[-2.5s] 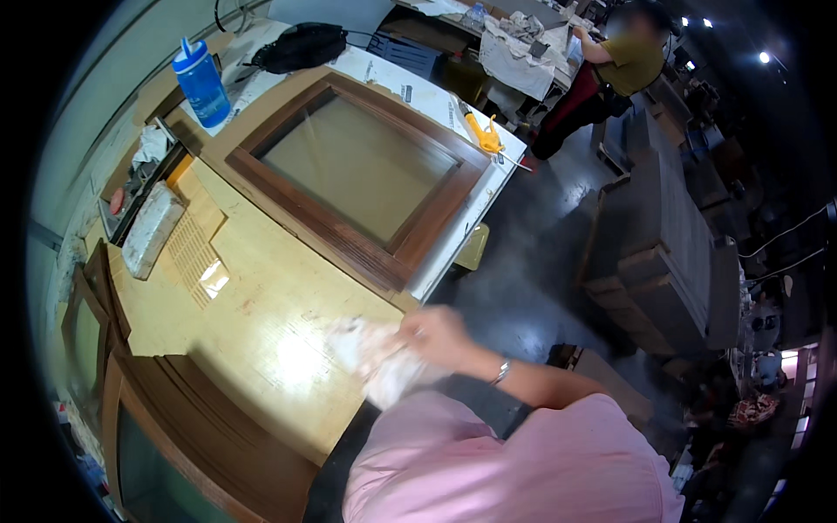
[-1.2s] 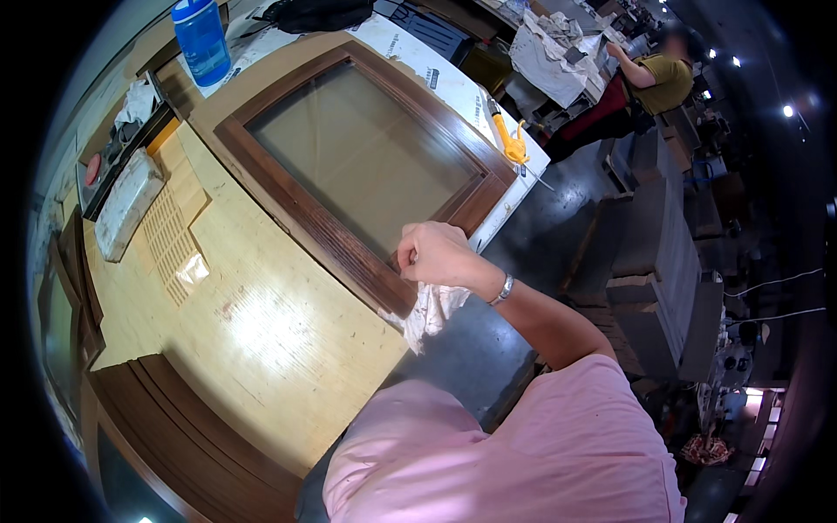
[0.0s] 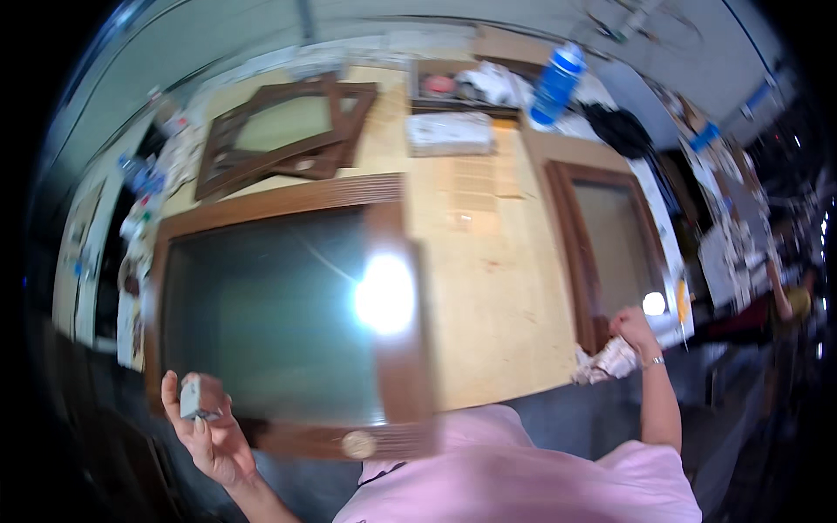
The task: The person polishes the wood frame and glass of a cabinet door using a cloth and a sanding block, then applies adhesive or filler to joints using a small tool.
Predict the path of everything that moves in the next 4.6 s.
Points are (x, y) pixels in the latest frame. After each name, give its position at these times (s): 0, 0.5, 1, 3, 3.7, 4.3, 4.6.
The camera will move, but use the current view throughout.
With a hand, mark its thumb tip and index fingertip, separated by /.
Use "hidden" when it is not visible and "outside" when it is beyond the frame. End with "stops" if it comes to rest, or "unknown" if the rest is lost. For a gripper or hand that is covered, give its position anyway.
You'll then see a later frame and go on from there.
stained white cloth: (604, 362) (594, 405) (566, 448) (580, 397) (607, 366) (609, 371) (613, 371)
gray sanding block: (201, 397) (167, 369) (191, 357) hidden hidden hidden hidden
putty-coated metal blade: hidden hidden (139, 352) hidden (566, 333) (554, 348) (570, 357)
left hand: (199, 421)/(166, 371) (166, 375)/(153, 371) (150, 359)/(145, 355) unknown
right hand: (614, 329)/(612, 329) (620, 378)/(621, 379) (586, 434)/(590, 433) (605, 370)/(609, 363) (598, 337)/(608, 334) stops

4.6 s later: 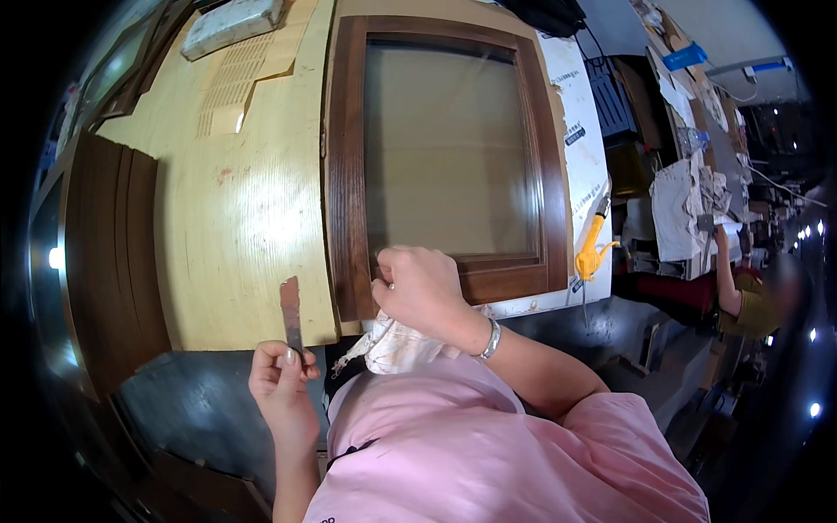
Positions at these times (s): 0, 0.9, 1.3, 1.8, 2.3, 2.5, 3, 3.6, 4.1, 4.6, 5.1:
stained white cloth: (399, 345) (419, 343) stops
putty-coated metal blade: (292, 316) (347, 311) (346, 306) (343, 303) (336, 307) (340, 305) (344, 305) (348, 307) (345, 305) (323, 306) (340, 306)
left hand: (290, 348)/(291, 353) (335, 342)/(333, 350) (334, 336)/(332, 344) (332, 334)/(330, 341) (325, 338)/(324, 345) (327, 335)/(326, 344) (329, 334)/(328, 341) (330, 336)/(327, 341) (330, 335)/(326, 340) (304, 333)/(306, 339) (318, 331)/(318, 339)
right hand: (383, 281)/(396, 281) (410, 304)/(404, 274) stops

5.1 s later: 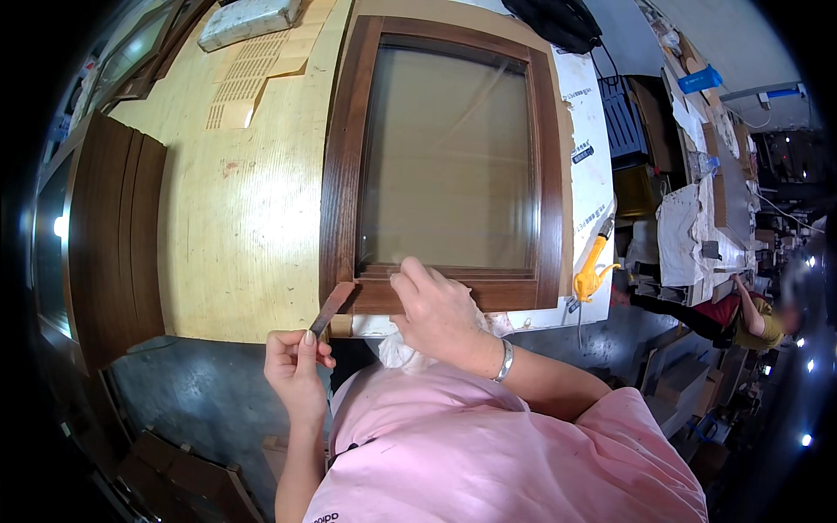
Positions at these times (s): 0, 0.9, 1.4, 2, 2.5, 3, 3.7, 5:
stained white cloth: (403, 352) (404, 352) (404, 351) (399, 354) (288, 393) (156, 358) (97, 343) hidden
putty-coated metal blade: (331, 309) (329, 302) (295, 307) (234, 336) (137, 398) (116, 433) (60, 342) (59, 281)
left hand: (307, 331)/(307, 339) (307, 324)/(308, 333) (275, 335)/(276, 341) (231, 367)/(236, 368) (142, 422)/(145, 418) (128, 445)/(128, 442) (65, 356)/(67, 355) (59, 291)/(61, 291)
right hand: (401, 315)/(399, 285) (401, 315)/(399, 286) (401, 313)/(400, 286) (398, 321)/(397, 288) (274, 377)/(276, 362) (143, 316)/(139, 302) (91, 288)/(81, 264) (66, 253)/(69, 251)

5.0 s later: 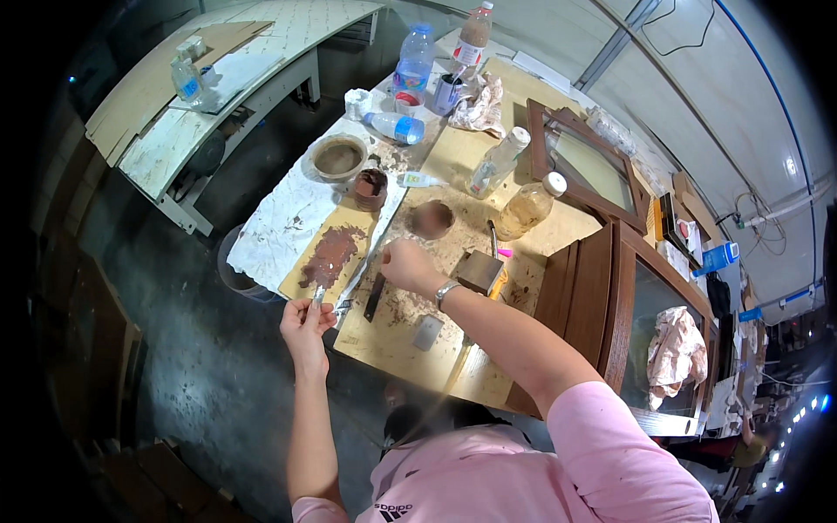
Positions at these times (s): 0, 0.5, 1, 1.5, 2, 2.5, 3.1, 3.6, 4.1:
putty-coated metal blade: (323, 285) (310, 269) (381, 238) (395, 229) (408, 221) (420, 213) (407, 208) (419, 216) (422, 216)
left hand: (313, 300)/(315, 301) (309, 288)/(305, 289) (363, 249)/(364, 242) (414, 214)/(418, 208) (415, 215)/(416, 212) (412, 211)/(412, 210) (405, 207)/(401, 205) (411, 206)/(411, 205) (415, 214)/(414, 211)
right hand: (387, 267)/(387, 267) (405, 290)/(405, 291) (438, 243)/(459, 223) (419, 231)/(439, 220) (419, 231)/(435, 223) (415, 239)/(434, 223) stops

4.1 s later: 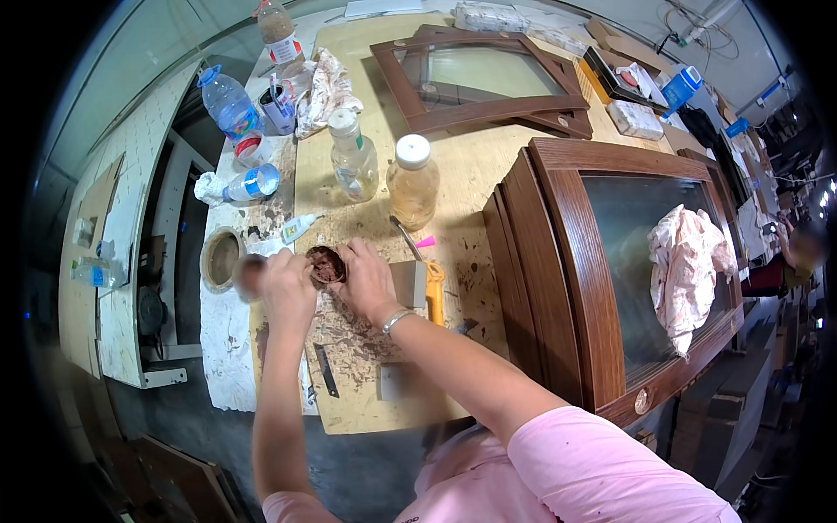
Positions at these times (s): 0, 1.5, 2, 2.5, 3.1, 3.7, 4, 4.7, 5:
putty-coated metal blade: (318, 267) (318, 264) (316, 263) (312, 260) (321, 262) (324, 267) (317, 267) (302, 269) (297, 270)

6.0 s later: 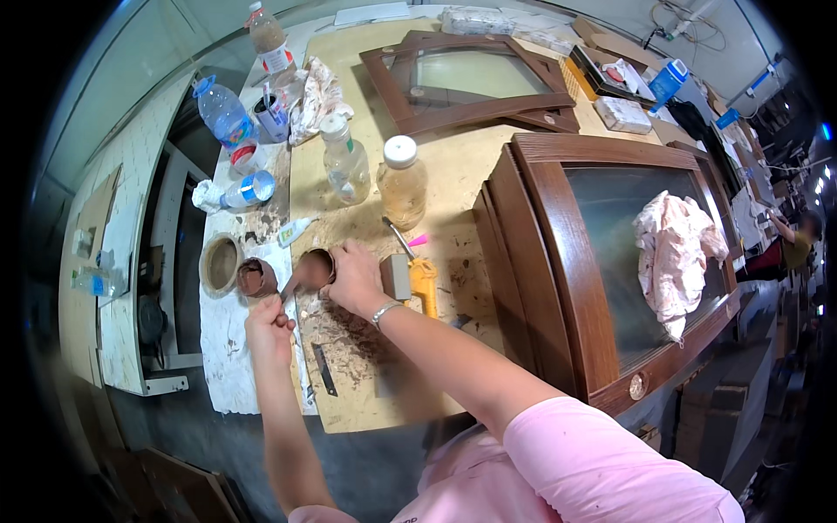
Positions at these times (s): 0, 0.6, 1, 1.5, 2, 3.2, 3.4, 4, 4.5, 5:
stained white cloth: (676, 256) (676, 256) (699, 247) (767, 290) (743, 332) (739, 278) stops
putty-coated metal blade: (292, 286) (419, 300) (595, 310) (750, 308) (734, 317) (715, 264) (715, 264) (717, 262) (717, 261) (710, 264)
small cup of brown filler: (315, 269) (341, 278) hidden hidden hidden hidden hidden hidden hidden hidden
left hand: (274, 299)/(276, 297) (265, 313)/(272, 311) (476, 420)/(487, 404) (742, 330)/(746, 320) (736, 319)/(732, 313) (713, 271)/(717, 262) (713, 270)/(717, 261) (715, 269)/(720, 261) (717, 265)/(717, 261) (711, 264)/(708, 269)
right hand: (328, 286)/(333, 256) (349, 237)/(349, 223) (629, 255)/(628, 224) (755, 282)/(762, 259) (738, 325)/(745, 306) (731, 279)/(731, 263) stops

